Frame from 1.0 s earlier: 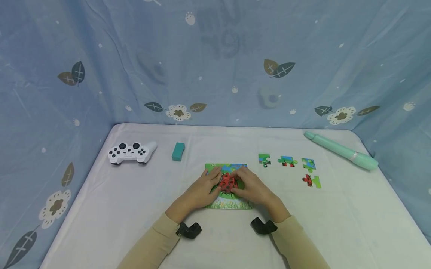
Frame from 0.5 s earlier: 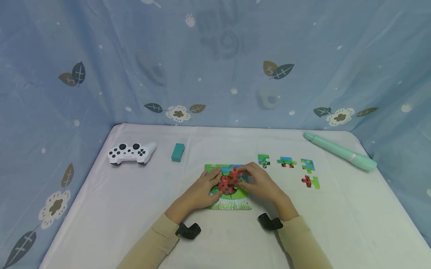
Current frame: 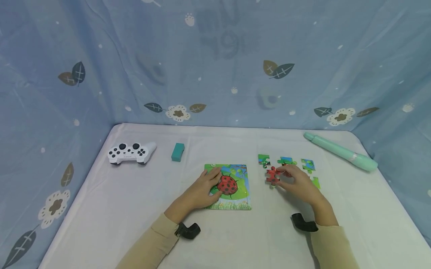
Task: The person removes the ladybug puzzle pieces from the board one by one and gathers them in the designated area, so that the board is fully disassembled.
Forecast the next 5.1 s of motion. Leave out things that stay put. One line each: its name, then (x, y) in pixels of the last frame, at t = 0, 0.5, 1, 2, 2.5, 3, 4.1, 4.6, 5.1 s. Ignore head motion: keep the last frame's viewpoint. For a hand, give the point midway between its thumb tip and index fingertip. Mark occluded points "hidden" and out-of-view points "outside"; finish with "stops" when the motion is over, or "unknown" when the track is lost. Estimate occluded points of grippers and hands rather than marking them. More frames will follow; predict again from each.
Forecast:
red ladybug body puzzle piece: (273, 176) (290, 179) stops
left hand: (222, 183) (222, 183) (222, 183) (223, 183) (215, 183) (211, 185) unknown
right hand: (278, 178) (295, 180) (297, 180) (286, 178) (243, 187) (217, 186) stops

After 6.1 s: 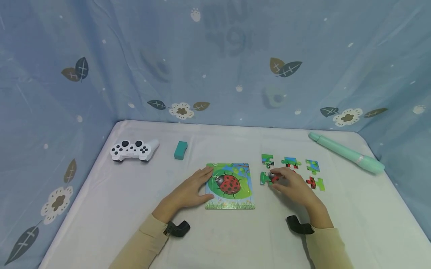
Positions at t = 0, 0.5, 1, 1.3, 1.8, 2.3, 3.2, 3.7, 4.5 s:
right hand: (273, 180) (275, 181) (273, 179) (265, 180) (246, 196) (244, 196) (245, 197) (244, 196) (251, 194)

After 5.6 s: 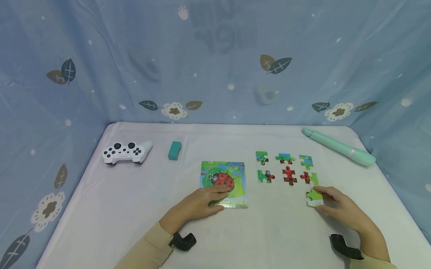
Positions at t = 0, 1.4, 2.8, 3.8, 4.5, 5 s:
left hand: (228, 202) (228, 202) (219, 196) (218, 197) unknown
right hand: (316, 198) (320, 193) (225, 197) (222, 200) (224, 199) (230, 196)

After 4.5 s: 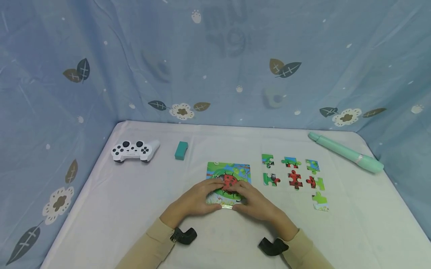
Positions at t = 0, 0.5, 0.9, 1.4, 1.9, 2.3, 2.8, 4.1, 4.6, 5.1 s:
ladybug legs edge puzzle piece: (228, 199) (234, 194) (263, 193) (295, 201) (299, 201) stops
right hand: (229, 200) (235, 197) (264, 196) (296, 204) (303, 204) (303, 202) (297, 196) (217, 193) stops

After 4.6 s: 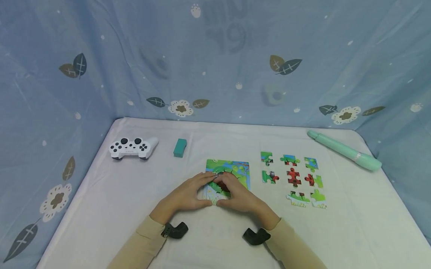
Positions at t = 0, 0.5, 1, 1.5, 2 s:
dark green and white corner puzzle piece: (213, 194) (213, 192) (220, 186) (249, 188) (271, 194)
right hand: (216, 194) (216, 192) (223, 186) (254, 189) (276, 196)

